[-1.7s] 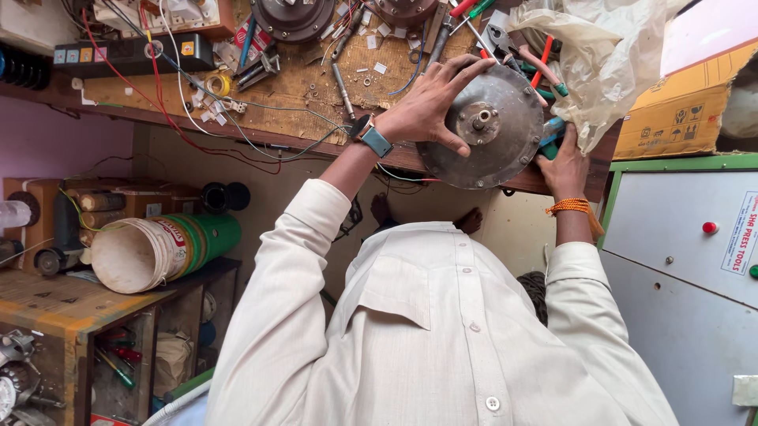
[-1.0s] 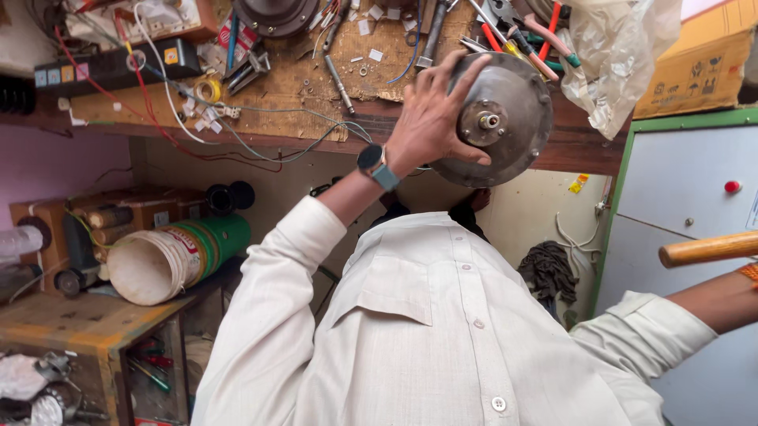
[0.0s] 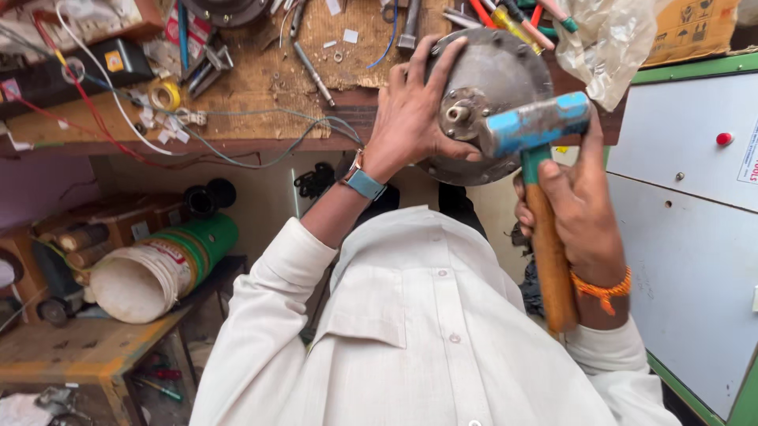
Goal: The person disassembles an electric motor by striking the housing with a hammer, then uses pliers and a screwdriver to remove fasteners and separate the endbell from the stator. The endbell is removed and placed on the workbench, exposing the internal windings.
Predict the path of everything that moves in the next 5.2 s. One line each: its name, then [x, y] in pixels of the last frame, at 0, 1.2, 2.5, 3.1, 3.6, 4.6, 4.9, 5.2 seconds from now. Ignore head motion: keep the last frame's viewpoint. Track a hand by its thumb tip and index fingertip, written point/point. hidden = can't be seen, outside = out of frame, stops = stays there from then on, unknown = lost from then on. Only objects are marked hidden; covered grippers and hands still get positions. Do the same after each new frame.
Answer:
round grey metal motor housing with shaft: [486, 109] [575, 67] outside [660, 2] outside outside outside outside
blue-headed hammer with wooden handle: [544, 207] [621, 132] outside outside outside outside outside outside
left hand: [474, 166]/[467, 41] [594, 97]/outside outside outside outside [751, 6]/outside outside outside
right hand: [557, 181]/[585, 130] [641, 84]/[667, 66] outside outside outside outside outside outside

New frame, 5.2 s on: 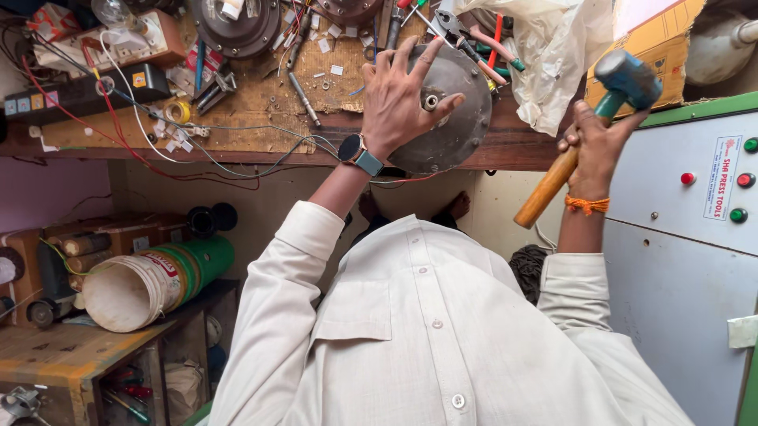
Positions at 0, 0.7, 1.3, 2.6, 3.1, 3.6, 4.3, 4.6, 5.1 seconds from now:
round grey metal motor housing with shaft: [431, 108] [437, 97] [448, 95] [464, 75] [468, 71] [470, 67] [465, 70] [457, 72] [479, 65]
blue-headed hammer with wooden handle: [580, 142] [565, 217] [575, 172] [576, 192] [596, 198] [581, 168] [545, 163] [584, 162] [568, 179]
left hand: [461, 101]/[435, 43] [445, 97]/[455, 86] [462, 110]/[486, 29] [485, 73]/[493, 52] [475, 71]/[496, 47] [487, 68]/[490, 50] [497, 57]/outside [488, 53]/outside [498, 71]/[502, 2]
right hand: [562, 107]/[625, 82] [576, 186]/[609, 177] [584, 133]/[648, 130] [602, 163]/[639, 157] [629, 163]/[672, 160] [606, 118]/[676, 101] [585, 124]/[654, 119] [584, 108]/[662, 99] [599, 125]/[643, 112]

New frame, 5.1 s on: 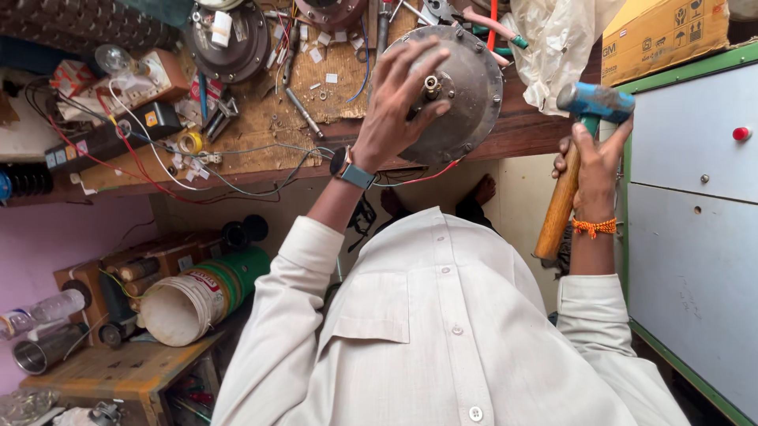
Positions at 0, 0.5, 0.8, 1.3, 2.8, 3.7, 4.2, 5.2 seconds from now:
round grey metal motor housing with shaft: [436, 95] [440, 92] [444, 86] [449, 78] [442, 21] outside outside outside
blue-headed hammer with wooden handle: [572, 166] [557, 177] [543, 137] [585, 103] stops
pink-handled pliers: [476, 19] [476, 19] [476, 19] [476, 19] [476, 19] outside outside outside
left hand: [451, 103]/[439, 41] [450, 84]/[451, 69] [457, 87]/[453, 61] [340, 107]/[373, 90] [401, 56]/[393, 30] outside outside [493, 13]/outside
right hand: [578, 127]/[627, 104] [546, 146]/[587, 120] [532, 105]/[569, 82] [519, 84]/[515, 71] [519, 33]/[526, 20] outside outside outside

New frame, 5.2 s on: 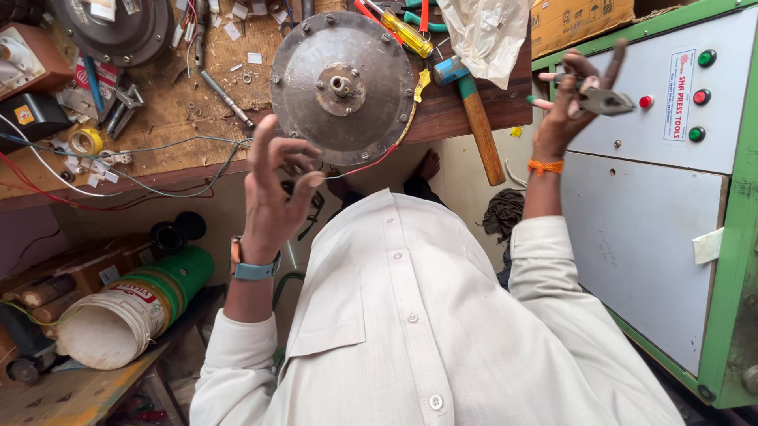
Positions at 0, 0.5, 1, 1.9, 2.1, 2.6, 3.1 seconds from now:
pink-handled pliers: [586, 99] [605, 61] [505, 91] [475, 83] [466, 71] [479, 51] [476, 57]
left hand: [329, 174]/[272, 118] [329, 120]/[313, 91] unknown
right hand: [560, 76]/[610, 53] [558, 53]/[559, 43] [504, 107]/[521, 65] [514, 86]/[497, 52] [513, 75]/[504, 28] [551, 54]/[546, 15] [545, 61]/[526, 16]

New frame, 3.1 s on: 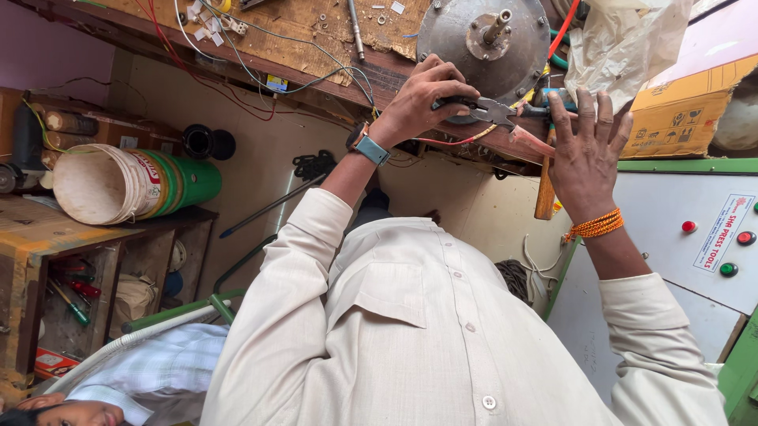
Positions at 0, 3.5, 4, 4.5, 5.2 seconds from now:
round grey metal motor housing with shaft: [483, 43] [543, 26] hidden hidden [530, 51]
pink-handled pliers: [512, 117] [618, 108] [584, 124] [578, 154] [648, 220]
left hand: [465, 113]/[476, 94] [582, 13]/outside unknown
right hand: [558, 140]/[557, 98] [609, 164]/[664, 132] [603, 138]/[631, 107] [569, 187]/[606, 164] [615, 237]/[642, 217]

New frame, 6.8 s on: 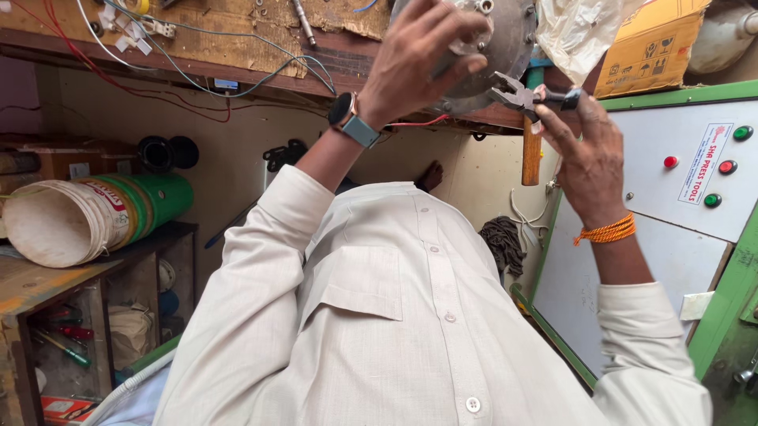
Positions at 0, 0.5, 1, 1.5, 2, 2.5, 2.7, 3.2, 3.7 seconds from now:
round grey metal motor housing with shaft: [464, 47] [467, 41] [468, 40] [467, 43] [458, 31] [462, 34] [463, 34] [469, 29] [478, 36]
pink-handled pliers: [537, 101] [551, 77] [546, 82] [547, 109] [538, 110] [603, 159] [593, 149] [596, 133] [548, 118]
left hand: [472, 68]/[466, 29] [504, 104]/[500, 75] [486, 49]/outside [492, 24]/outside [491, 25]/outside [482, 22]/[485, 1] [486, 29]/[500, 7] [490, 28]/[499, 12] [501, 23]/outside
right hand: [547, 135]/[539, 108] [598, 85]/[554, 86] [591, 84]/[583, 56] [548, 133]/[582, 113] [520, 159]/[553, 122] [593, 192]/[583, 150] [596, 187]/[570, 146] [579, 171]/[574, 134] [523, 173]/[545, 123]

